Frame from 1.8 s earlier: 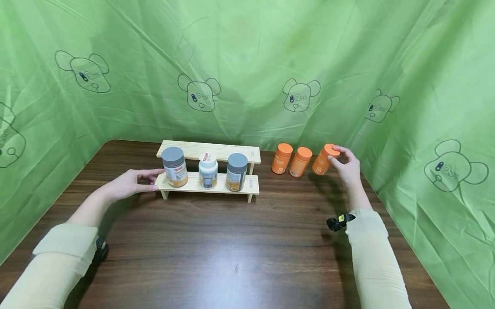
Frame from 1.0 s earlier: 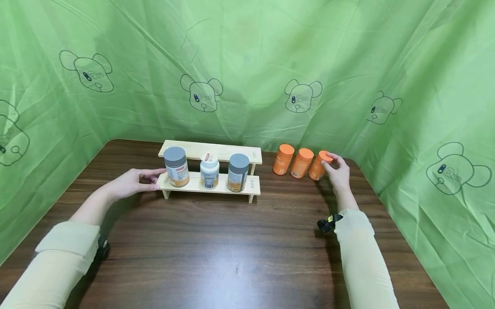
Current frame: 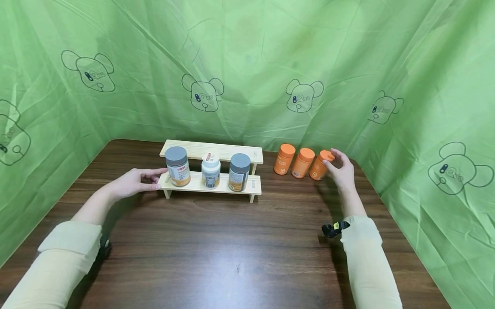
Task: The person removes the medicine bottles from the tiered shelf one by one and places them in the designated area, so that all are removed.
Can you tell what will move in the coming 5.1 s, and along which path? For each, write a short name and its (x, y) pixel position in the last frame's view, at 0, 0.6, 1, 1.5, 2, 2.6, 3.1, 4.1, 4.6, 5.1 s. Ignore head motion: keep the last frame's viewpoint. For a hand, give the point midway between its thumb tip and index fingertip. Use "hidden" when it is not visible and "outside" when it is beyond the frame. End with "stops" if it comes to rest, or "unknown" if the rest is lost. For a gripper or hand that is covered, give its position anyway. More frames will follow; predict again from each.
right hand: (329, 155) (327, 152) (325, 148) (315, 147) (296, 150) (269, 158) (250, 165) (240, 165) (240, 165) (242, 162)

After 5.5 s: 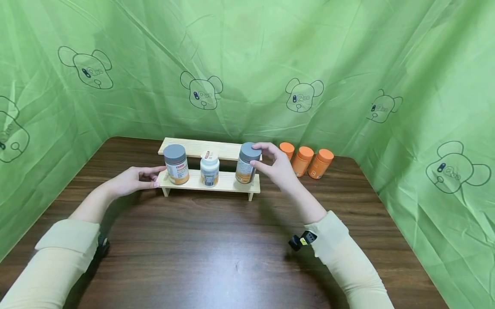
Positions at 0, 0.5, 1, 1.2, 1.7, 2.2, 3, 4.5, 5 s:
small gray-capped bottle: (247, 163) (260, 160) (272, 159) (277, 160) (283, 167) (283, 173) (283, 180) stops
right hand: (250, 155) (265, 150) (280, 151) (283, 153) (289, 160) (290, 166) (288, 174) (286, 157) (269, 151)

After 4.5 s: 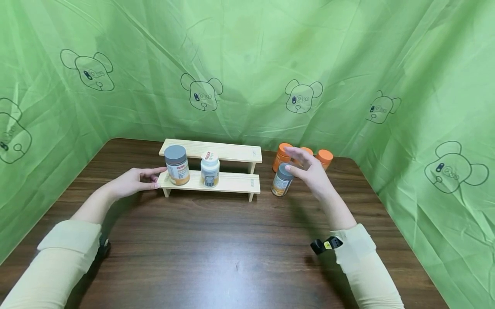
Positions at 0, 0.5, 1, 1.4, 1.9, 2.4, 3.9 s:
right hand: (286, 157) (269, 151) (246, 152) (228, 152) (214, 155) (208, 159) (212, 157)

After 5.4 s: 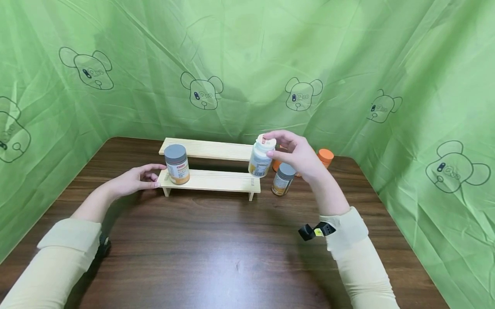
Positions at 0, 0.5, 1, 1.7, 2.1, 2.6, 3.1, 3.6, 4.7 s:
white pill bottle: (261, 156) (284, 160) (309, 164) (312, 174) (305, 180) (304, 182) stops
right hand: (265, 145) (290, 150) (317, 155) (318, 166) (311, 173) (309, 175) (308, 175) (312, 170) (303, 151)

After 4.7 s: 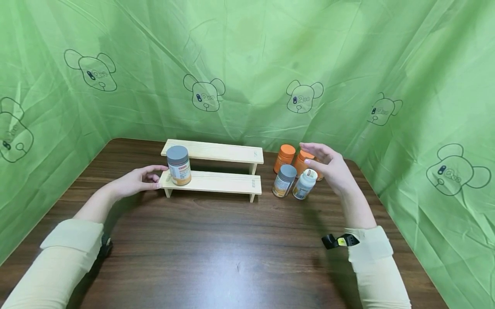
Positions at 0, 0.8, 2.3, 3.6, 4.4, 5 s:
large gray-capped bottle: (179, 166) (179, 166) (179, 166) (179, 166) (185, 163) (198, 158)
right hand: (304, 153) (263, 142) (181, 152) (170, 155) (177, 152) (192, 147)

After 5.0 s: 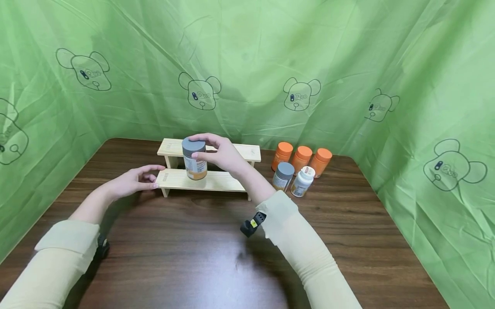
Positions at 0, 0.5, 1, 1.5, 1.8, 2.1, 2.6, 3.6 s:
large gray-capped bottle: (195, 158) (209, 156) (226, 156) (248, 153) (264, 150) (285, 150) (314, 151) (339, 170)
right hand: (188, 147) (203, 144) (224, 145) (248, 142) (266, 139) (289, 139) (322, 141) (348, 161)

